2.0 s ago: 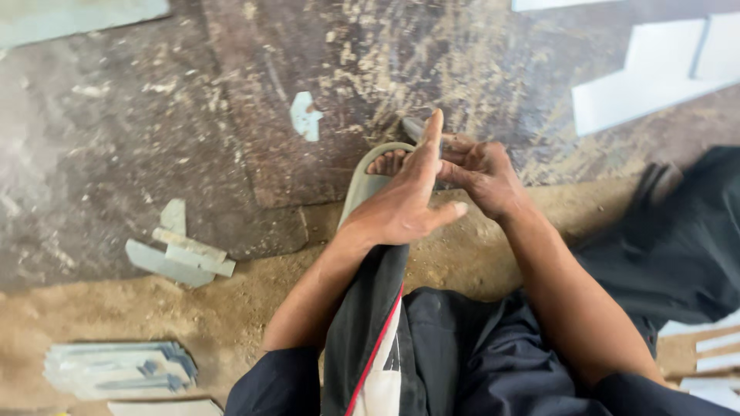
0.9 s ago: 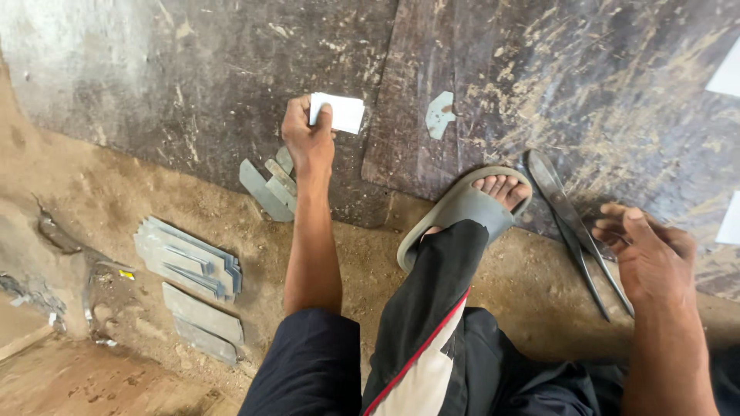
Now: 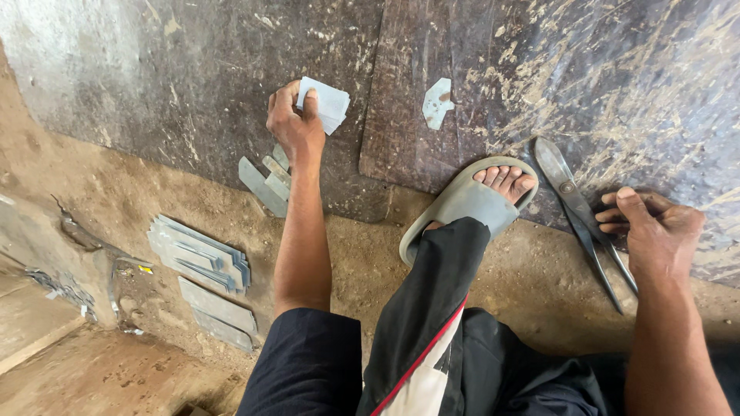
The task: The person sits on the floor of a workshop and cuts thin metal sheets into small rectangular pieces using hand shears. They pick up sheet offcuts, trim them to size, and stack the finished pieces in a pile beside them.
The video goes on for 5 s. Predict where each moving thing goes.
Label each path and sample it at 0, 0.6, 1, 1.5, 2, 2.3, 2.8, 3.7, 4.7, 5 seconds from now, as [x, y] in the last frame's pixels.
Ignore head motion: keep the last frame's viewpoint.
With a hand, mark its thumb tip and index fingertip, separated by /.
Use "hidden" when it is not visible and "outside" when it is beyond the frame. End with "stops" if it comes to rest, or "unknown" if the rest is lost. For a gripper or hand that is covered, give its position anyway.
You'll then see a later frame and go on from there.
small rectangular metal template: hidden hidden hidden [323, 98] [480, 154] [564, 233] [560, 214] [558, 198] [553, 191] [556, 188]
left hand: [312, 91]/[302, 83] [311, 86]/[287, 73] [335, 95]/[302, 79] [314, 92]/[304, 88] [463, 131]/[460, 142] [562, 214]/[540, 207] [556, 189]/[539, 197] [549, 174]/[537, 186] [544, 168]/[535, 181] [547, 164]/[535, 179]
right hand: [624, 192]/[613, 197] [630, 187]/[620, 192] [631, 182]/[621, 190] [630, 180]/[620, 188] [636, 183]/[612, 197] outside outside outside outside outside

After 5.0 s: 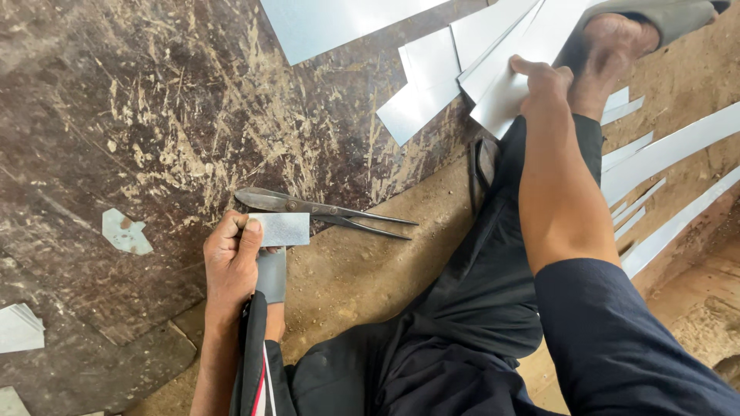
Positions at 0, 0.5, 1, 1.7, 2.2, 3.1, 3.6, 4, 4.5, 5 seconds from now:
small rectangular metal template: [280, 229] [276, 225] [278, 220] [276, 216] [269, 219] [268, 212] [265, 212] [262, 215] stops
wide metal strip: [526, 64] [510, 59] [481, 62] [402, 55] outside outside outside hidden hidden hidden
metal offcut strip: hidden hidden hidden [504, 33] [504, 33] [527, 40] [444, 0] [387, 6] [340, 11] [340, 11]
left hand: [256, 221]/[262, 234] [252, 218]/[259, 232] [252, 212]/[261, 224] [253, 213]/[258, 223] [242, 219]/[251, 226] [241, 212]/[247, 221] [238, 212]/[245, 221] [235, 216]/[243, 227] [234, 212]/[238, 221] [231, 215]/[237, 222]
right hand: [514, 55]/[555, 70] [513, 59]/[509, 65] [462, 95]/[457, 95] [406, 63]/[422, 63] unknown

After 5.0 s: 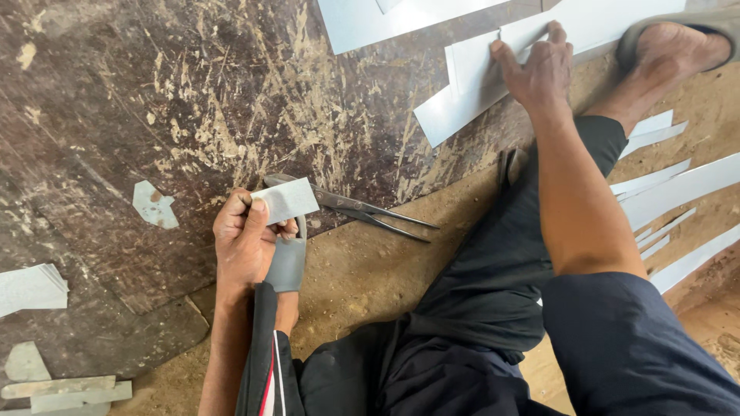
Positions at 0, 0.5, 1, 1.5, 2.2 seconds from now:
small rectangular metal template: [284, 201] [284, 199] [285, 198] [283, 195] [280, 154]
left hand: [257, 202]/[262, 210] [257, 201]/[263, 210] [258, 200]/[262, 211] [257, 200]/[262, 209] [266, 163]/[260, 171]
right hand: [488, 40]/[526, 59] [545, 52]/[544, 25] [521, 75]/[532, 39] [486, 75]/[512, 90] [469, 106]/[476, 103]

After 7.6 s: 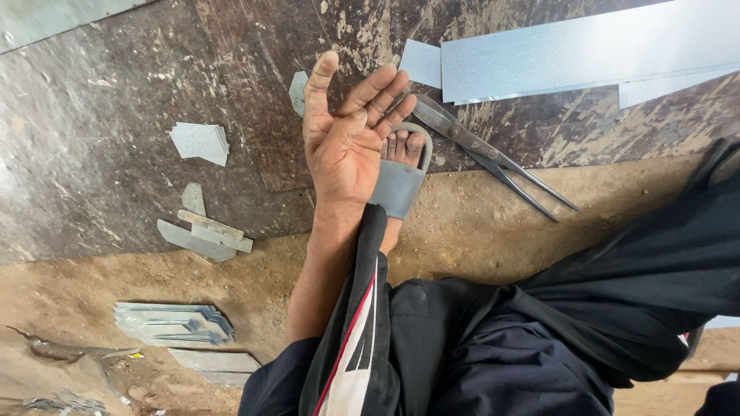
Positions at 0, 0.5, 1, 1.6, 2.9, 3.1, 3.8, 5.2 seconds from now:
small rectangular metal template: [423, 64] [423, 64] [423, 64] [423, 64] [423, 64] [423, 64] [487, 41] [440, 17]
long metal strip: [578, 60] [578, 60] [578, 60] [578, 60] [578, 60] [578, 60] [694, 19] outside
straight metal offcut strip: [578, 49] [578, 49] [578, 49] [683, 30] outside outside hidden hidden
left hand: [360, 112]/[330, 55] [364, 110]/[331, 55] [376, 119]/[352, 66] [480, 75]/[501, 18] [421, 125]/[428, 97] [435, 117]/[440, 87] [515, 49]/[516, 18] [439, 28]/[442, 4]

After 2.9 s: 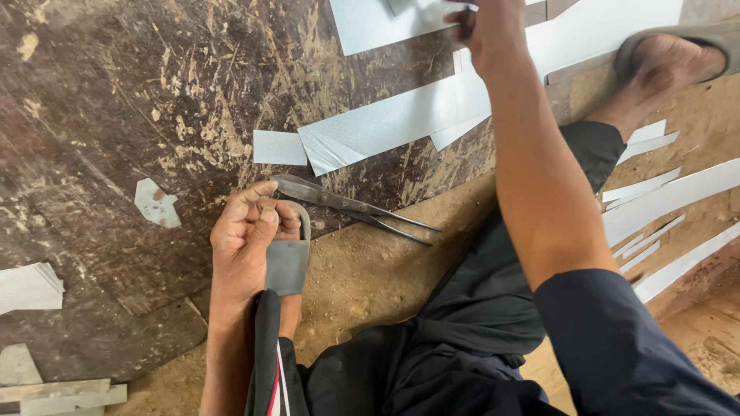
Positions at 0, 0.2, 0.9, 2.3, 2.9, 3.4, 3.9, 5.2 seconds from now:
small rectangular metal template: [280, 148] [280, 148] [314, 125] [267, 114] [235, 181] [278, 194] [284, 199] [285, 104]
long metal strip: [428, 111] [428, 111] [421, 99] [562, 132] [379, 210] [398, 210] [396, 201] [319, 81]
left hand: [273, 212]/[273, 186] [283, 203]/[279, 176] [334, 133]/[324, 112] [265, 128]/[260, 110] [231, 191]/[228, 177] [262, 200]/[255, 190] [263, 201]/[261, 187] [269, 112]/[262, 107]
right hand: outside [448, 89]/[444, 96] [396, 162]/[412, 177] [625, 72]/[652, 86] [404, 210]/[433, 203] [429, 205]/[431, 191] [430, 196]/[444, 193] [422, 162]/[433, 160]

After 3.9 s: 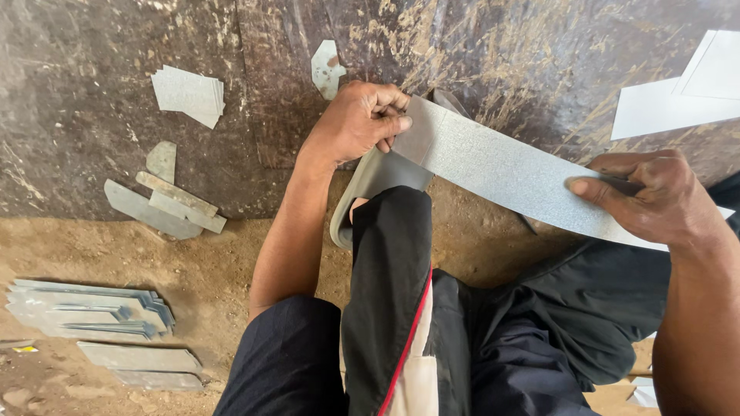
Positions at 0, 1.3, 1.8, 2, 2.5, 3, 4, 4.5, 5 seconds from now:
small rectangular metal template: [414, 131] [458, 35] [440, 20] [439, 25] [416, 44] [410, 47] [422, 63] [289, 68] [184, 73]
metal hand shears: [453, 109] [453, 109] [453, 109] [465, 160] [488, 149] [467, 127] [455, 106] [469, 117] [469, 117]
long metal strip: [526, 179] [513, 19] outside outside outside [517, 1] [542, 10] outside [544, 5]
small cut metal rectangle: hidden hidden hidden hidden hidden hidden hidden [307, 77] [219, 82]
left hand: [409, 120]/[410, 107] [455, 32]/[448, 25] [437, 9]/[431, 2] [434, 14]/[429, 8] [405, 41]/[395, 52] [399, 44]/[392, 53] [407, 59]/[401, 65] [282, 72]/[277, 53] [185, 72]/[177, 64]
right hand: [577, 189]/[592, 192] [564, 154]/[576, 157] unknown

